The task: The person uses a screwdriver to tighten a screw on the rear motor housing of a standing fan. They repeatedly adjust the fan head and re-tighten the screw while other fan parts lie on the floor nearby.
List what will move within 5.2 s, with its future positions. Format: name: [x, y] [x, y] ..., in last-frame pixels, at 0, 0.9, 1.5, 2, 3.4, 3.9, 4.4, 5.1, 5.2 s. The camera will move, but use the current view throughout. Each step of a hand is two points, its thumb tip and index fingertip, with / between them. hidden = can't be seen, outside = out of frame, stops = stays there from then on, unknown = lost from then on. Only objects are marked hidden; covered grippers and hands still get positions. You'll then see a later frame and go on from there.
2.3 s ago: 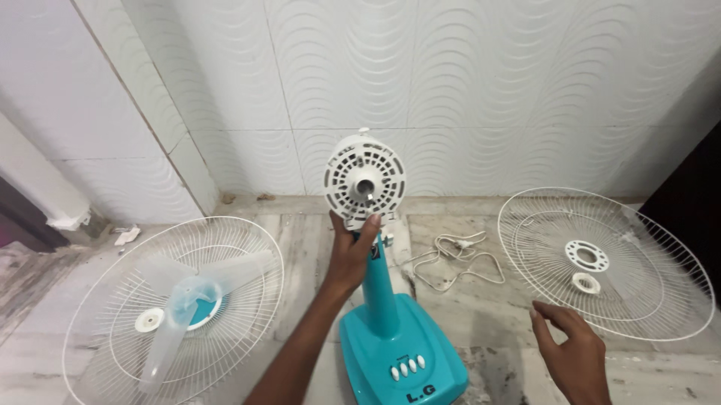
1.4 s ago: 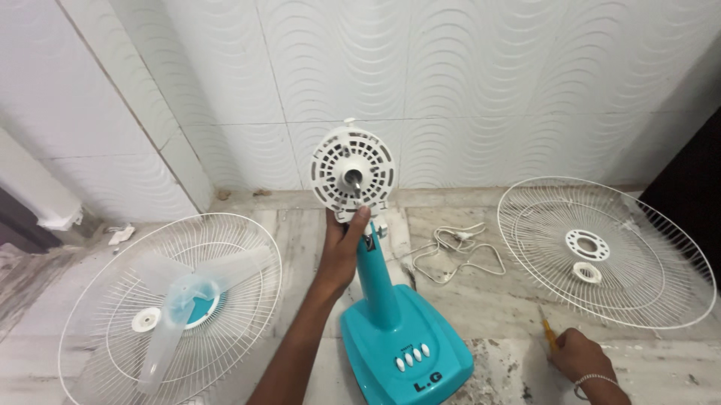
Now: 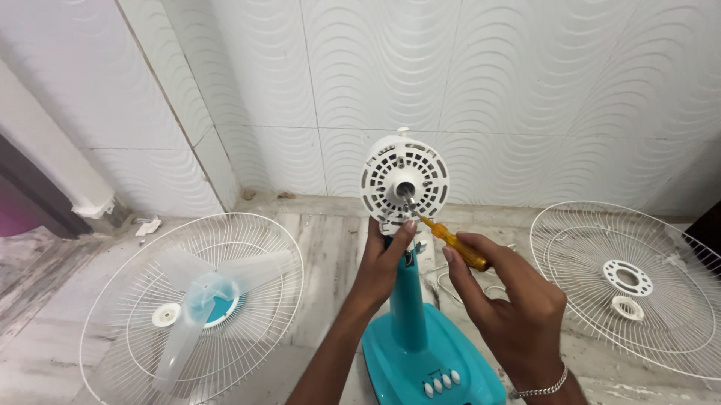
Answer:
yellow-handled screwdriver: [446, 236] [439, 239] [427, 238] [424, 230] hidden [407, 235] [412, 230] [405, 228] [404, 226]
right hand: [449, 258]/[466, 232] [439, 257]/[452, 237] [419, 253]/[449, 257] [416, 234]/[434, 227] [425, 264]/[419, 240] [409, 256]/[421, 245] [406, 231]/[439, 254] [414, 245]/[421, 228] [412, 245]/[428, 236]

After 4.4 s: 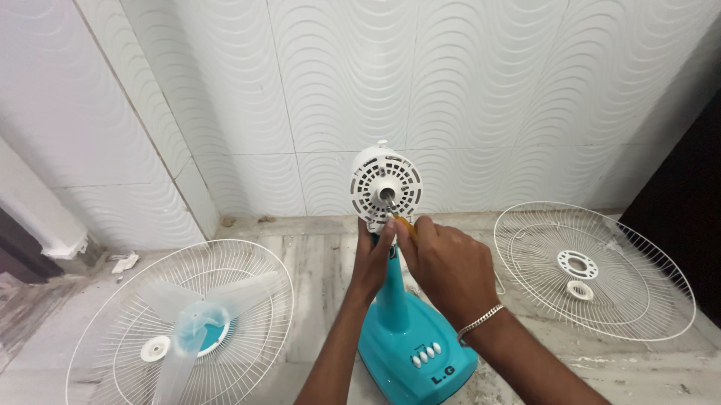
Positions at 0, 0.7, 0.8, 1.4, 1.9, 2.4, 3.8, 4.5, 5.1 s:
right hand: [396, 228]/[425, 245] [405, 238]/[409, 223] [402, 239]/[414, 230] [392, 228]/[420, 207] [409, 237]/[407, 219] [396, 236]/[423, 238] [393, 230]/[427, 248] [408, 240]/[409, 224] [397, 219]/[421, 222]

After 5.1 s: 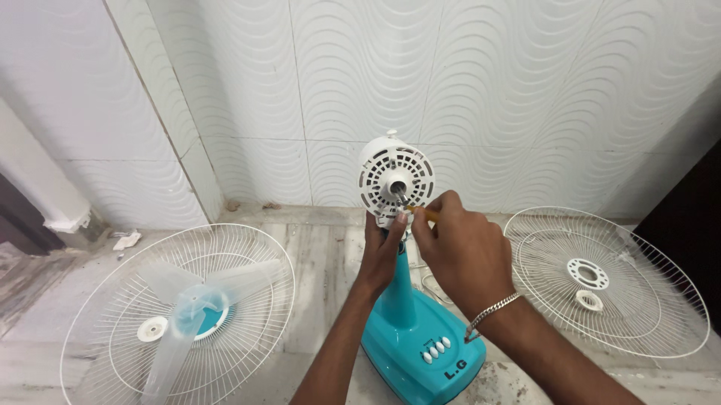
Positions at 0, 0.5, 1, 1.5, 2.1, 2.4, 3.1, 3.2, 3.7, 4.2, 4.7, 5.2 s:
yellow-handled screwdriver: [426, 214] [426, 217] [422, 216] [407, 215] [432, 218] [411, 211] [412, 211] [412, 211] [410, 213] [418, 218] [420, 217] [412, 213]
right hand: [414, 213]/[438, 218] [432, 233]/[436, 217] [430, 236]/[426, 216] [404, 229]/[427, 234] [430, 230]/[434, 211] [421, 233]/[414, 211] [423, 234]/[419, 216] [423, 234]/[417, 214] [409, 221]/[427, 230] [424, 232]/[426, 216] [426, 232]/[426, 214] [425, 234]/[421, 216]

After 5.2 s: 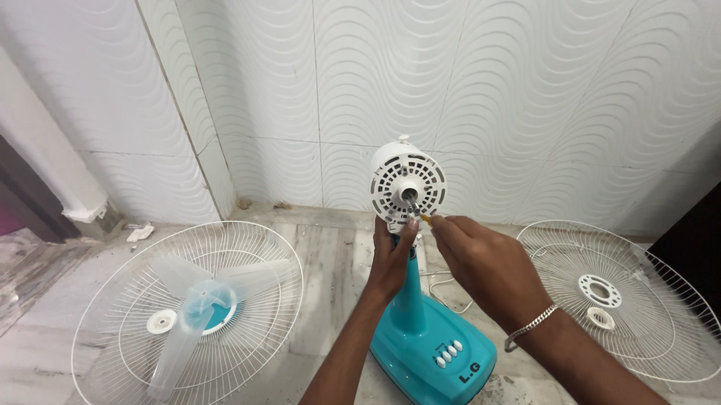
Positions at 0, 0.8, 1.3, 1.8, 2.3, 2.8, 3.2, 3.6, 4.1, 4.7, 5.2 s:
yellow-handled screwdriver: [427, 219] [428, 219] [423, 220] [450, 219] [429, 224] [433, 223] [422, 216] [440, 230] [434, 226] [426, 220] [422, 212]
right hand: [440, 241]/[436, 223] [443, 241]/[441, 224] [426, 233]/[445, 237] [446, 224]/[452, 217] [433, 239]/[429, 219] [438, 240]/[437, 220] [442, 238]/[436, 222] [425, 219]/[436, 242] [435, 242]/[434, 220] [433, 242]/[428, 221] [446, 236]/[429, 211]

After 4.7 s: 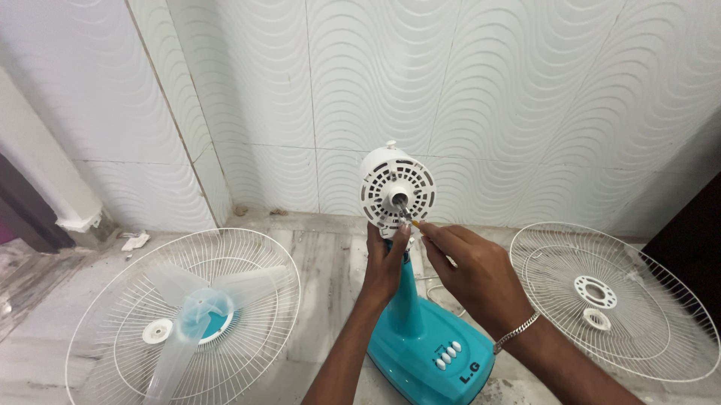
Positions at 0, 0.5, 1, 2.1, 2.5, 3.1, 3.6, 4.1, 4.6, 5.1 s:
yellow-handled screwdriver: [418, 225] [414, 217] [437, 225] [428, 226] [409, 223] [414, 222] [430, 230] [420, 223] [414, 219] [410, 222]
right hand: [425, 247]/[420, 226] [438, 241]/[421, 217] [421, 217]/[425, 232] [429, 238]/[429, 220] [405, 234]/[423, 238] [414, 217]/[416, 242] [430, 243]/[433, 222] [427, 240]/[426, 221] [442, 246]/[425, 222] [410, 237]/[420, 238]

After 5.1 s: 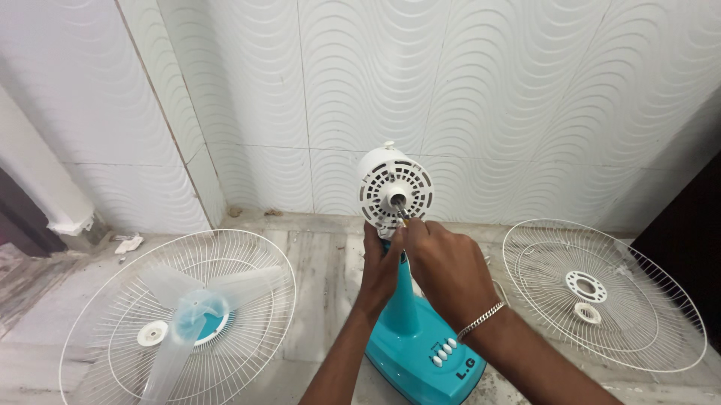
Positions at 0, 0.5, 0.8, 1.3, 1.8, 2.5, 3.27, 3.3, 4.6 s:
yellow-handled screwdriver: [406, 223] [414, 227] [430, 231] [534, 254] [600, 322] [578, 379] outside stops
small metal screw: hidden hidden hidden hidden hidden hidden outside outside [639, 321]
left hand: [401, 228]/[390, 209] [401, 227]/[388, 208] [403, 228]/[382, 208] [398, 226]/[378, 205] [395, 226]/[374, 207] [397, 228]/[375, 213] [404, 228]/[382, 209] [404, 228]/[383, 209] [394, 231]/[375, 212]
right hand: [406, 238]/[416, 239] [405, 225]/[415, 247] [424, 239]/[430, 225] [531, 263]/[532, 246] [598, 332]/[601, 320] [587, 389]/[593, 391] outside outside [645, 329]/[644, 321]

